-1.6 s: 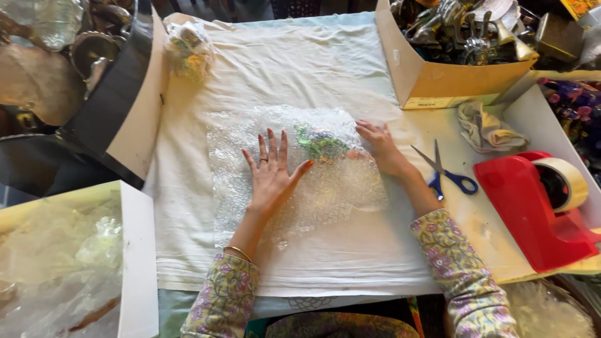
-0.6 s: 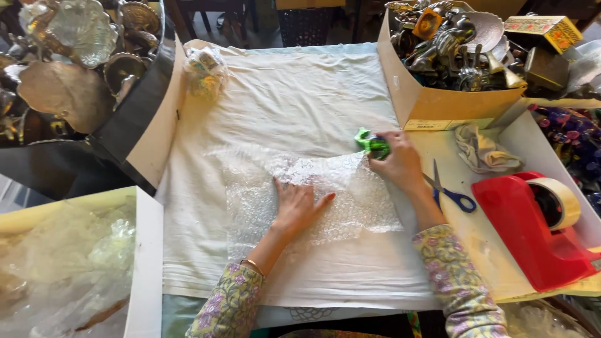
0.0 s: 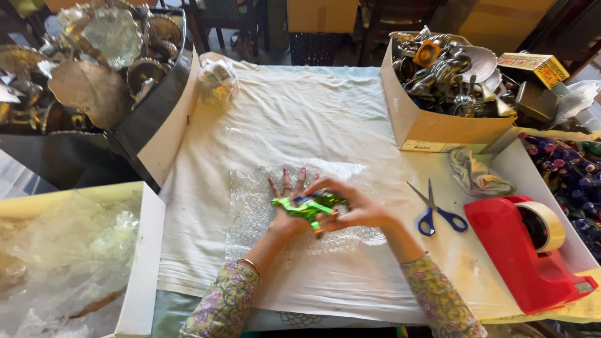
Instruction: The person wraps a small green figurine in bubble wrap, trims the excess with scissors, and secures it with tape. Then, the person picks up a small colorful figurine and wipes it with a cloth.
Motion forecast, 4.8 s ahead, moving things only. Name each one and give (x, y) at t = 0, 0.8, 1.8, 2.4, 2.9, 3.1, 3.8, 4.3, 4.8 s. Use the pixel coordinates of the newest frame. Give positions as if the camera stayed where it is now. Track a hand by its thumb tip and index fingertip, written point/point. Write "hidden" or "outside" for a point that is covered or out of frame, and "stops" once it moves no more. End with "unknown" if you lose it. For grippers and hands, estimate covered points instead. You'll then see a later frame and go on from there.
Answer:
green camel figurine: (308, 207) (340, 167) (339, 169) (320, 183) (330, 174) (331, 174) (335, 173) stops
bubble wrap sheet: (305, 214) (313, 198) (335, 194) (329, 189) (328, 197) (331, 193) (331, 193) (341, 186) (336, 190)
left hand: (330, 220)/(320, 176) (313, 195)/(283, 166) (312, 191)/(310, 180) (284, 171)/(266, 155) (288, 173)/(264, 153) (298, 173)/(293, 162) (261, 122)/(254, 113) (341, 144)/(326, 116) (323, 135)/(330, 133)
right hand: (328, 229)/(309, 193) (329, 185)/(352, 153) (325, 182)/(350, 160) (311, 211)/(328, 172) (328, 197)/(334, 163) (328, 196)/(334, 162) (360, 158)/(381, 149) (355, 168)/(364, 157) (340, 194)/(345, 168)

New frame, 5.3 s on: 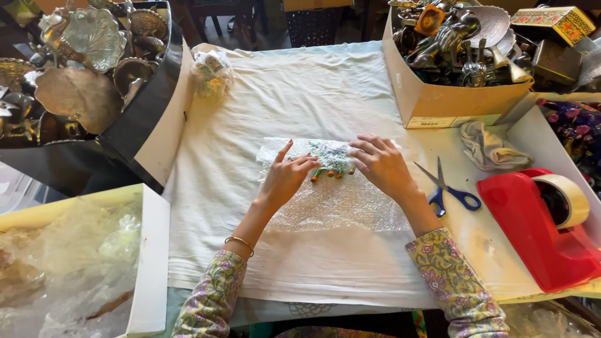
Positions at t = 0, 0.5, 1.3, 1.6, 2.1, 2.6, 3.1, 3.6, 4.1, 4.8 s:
bubble wrap sheet: (333, 183) (333, 185) (327, 185) (332, 175) (343, 164) (339, 167) (334, 163) (334, 162) (332, 163) (331, 171)
left hand: (307, 166)/(318, 165) (328, 210)/(323, 176) (352, 243)/(346, 214) (347, 201)/(337, 204) (336, 147)/(331, 150) (308, 205)/(308, 166) (277, 175)/(266, 147) (323, 168)/(320, 145) (341, 166)/(328, 141) (333, 158)/(326, 152)
right hand: (353, 164)/(350, 150) (374, 177)/(359, 161) (357, 196)/(339, 168) (358, 187)/(341, 166) (396, 185)/(385, 172) (391, 142)/(388, 143) (384, 136)/(385, 140) (373, 136)/(378, 140) (335, 160)/(328, 136) (339, 158)/(334, 149)

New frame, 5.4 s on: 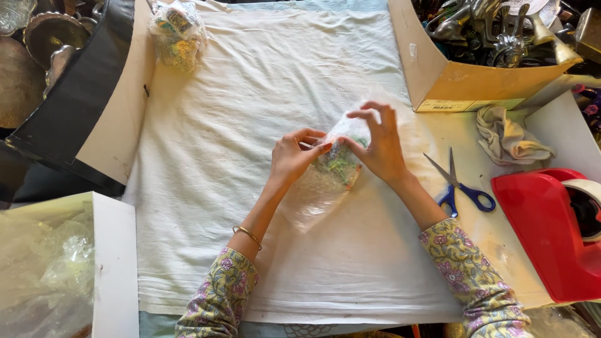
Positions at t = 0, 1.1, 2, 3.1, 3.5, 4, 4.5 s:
green camel figurine: (338, 161) (354, 162) (354, 162) (343, 164) (344, 165) (334, 165) (330, 165)
bubble wrap sheet: (333, 169) (346, 163) (348, 167) (343, 168) (342, 171) (335, 178) (335, 177)
left hand: (329, 146)/(322, 136) (356, 169)/(348, 126) (354, 163)/(344, 123) (336, 140)/(299, 108) (333, 136)/(320, 111) (331, 135)/(335, 121) (325, 139)/(337, 122)
right hand: (340, 140)/(346, 120) (365, 118)/(383, 96) (353, 111)/(348, 106) (346, 125)/(345, 110) (354, 137)/(349, 123) (366, 175)/(340, 141) (353, 175)/(340, 141)

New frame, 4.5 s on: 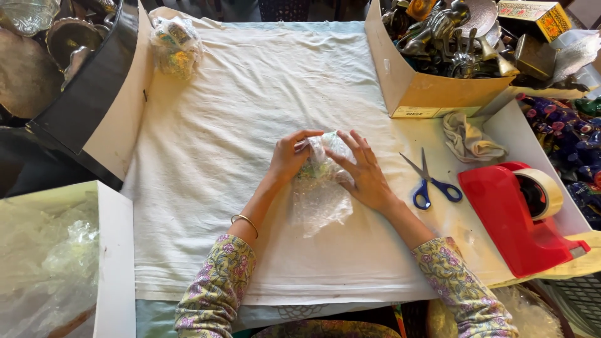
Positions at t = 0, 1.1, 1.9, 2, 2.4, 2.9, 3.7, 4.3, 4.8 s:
bubble wrap sheet: (321, 183) (329, 182) (324, 184) (324, 182) (324, 169) (330, 160) (328, 153) (329, 164) (332, 167)
left hand: (311, 149)/(322, 133) (325, 145)/(320, 127) (333, 165)/(337, 139) (333, 165)/(337, 139) (331, 167)/(340, 139) (312, 151)/(320, 147) (321, 145)/(302, 161) (328, 161)/(316, 133) (330, 159)/(327, 141)
right hand: (338, 181)/(325, 149) (344, 175)/(332, 161) (355, 218)/(332, 196) (347, 215)/(334, 202) (341, 177)/(338, 170) (345, 148)/(342, 144) (336, 149)/(335, 148) (337, 162)/(341, 130) (342, 159)/(338, 148)

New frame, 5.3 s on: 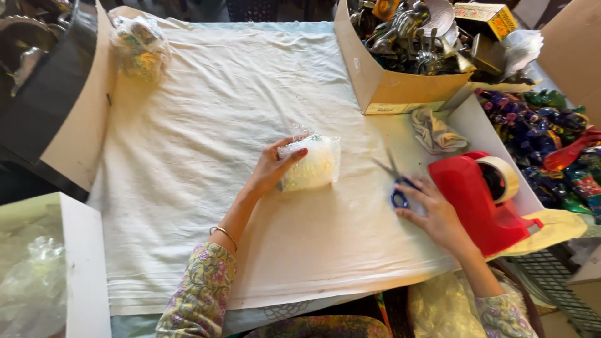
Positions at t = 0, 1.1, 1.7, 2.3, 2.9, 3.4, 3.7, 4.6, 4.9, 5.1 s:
bubble wrap sheet: (310, 162) (311, 170) (312, 173) (313, 173) (315, 176) (315, 176) (316, 178) (316, 174) stops
blue-handled scissors: (398, 178) (413, 194) (379, 179) (372, 172) (360, 170) (359, 171) (346, 166) (336, 154) (369, 157) (369, 157)
left hand: (305, 152)/(307, 138) (308, 162)/(313, 143) (311, 165)/(317, 146) (312, 166)/(318, 146) (316, 171)/(322, 150) (317, 174)/(323, 148) (319, 174)/(324, 149) (317, 164)/(310, 141) stops
right hand: (399, 212)/(399, 186) (422, 217)/(438, 199) (394, 200)/(395, 176) (389, 190)/(394, 172) (375, 190)/(380, 171) (375, 185)/(379, 172) (360, 185)/(367, 168) (352, 166)/(357, 156) (382, 163)/(372, 137) (337, 200)/(319, 189)

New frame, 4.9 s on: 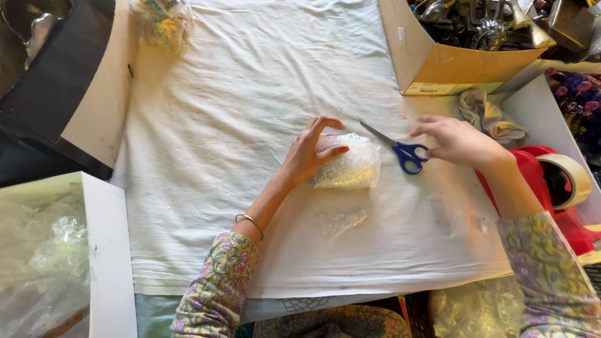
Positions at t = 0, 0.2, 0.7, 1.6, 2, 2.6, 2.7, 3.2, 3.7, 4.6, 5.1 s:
bubble wrap sheet: (347, 162) (347, 162) (351, 160) (356, 159) (348, 151) (350, 153) (350, 152) (351, 155) (342, 146) (345, 149) (349, 149)
small bubble wrap scrap: (341, 222) (341, 222) (261, 229) hidden hidden hidden hidden hidden hidden hidden hidden
left hand: (347, 149)/(341, 127) (347, 150)/(340, 128) (346, 148)/(337, 125) (346, 146)/(334, 119) (348, 142)/(328, 111) (355, 139)/(357, 115) (353, 138)/(354, 115) (356, 141)/(358, 125) (357, 125)/(363, 119) (341, 127)/(342, 118) (345, 127)/(346, 118)
right hand: (422, 156)/(414, 126) (369, 198)/(350, 184) (262, 237)/(249, 234) (243, 175)/(238, 154) (355, 154)/(360, 108) (366, 135)/(358, 120) (361, 141)/(357, 121) (357, 139)/(358, 125) (527, 169)/(528, 161) outside outside

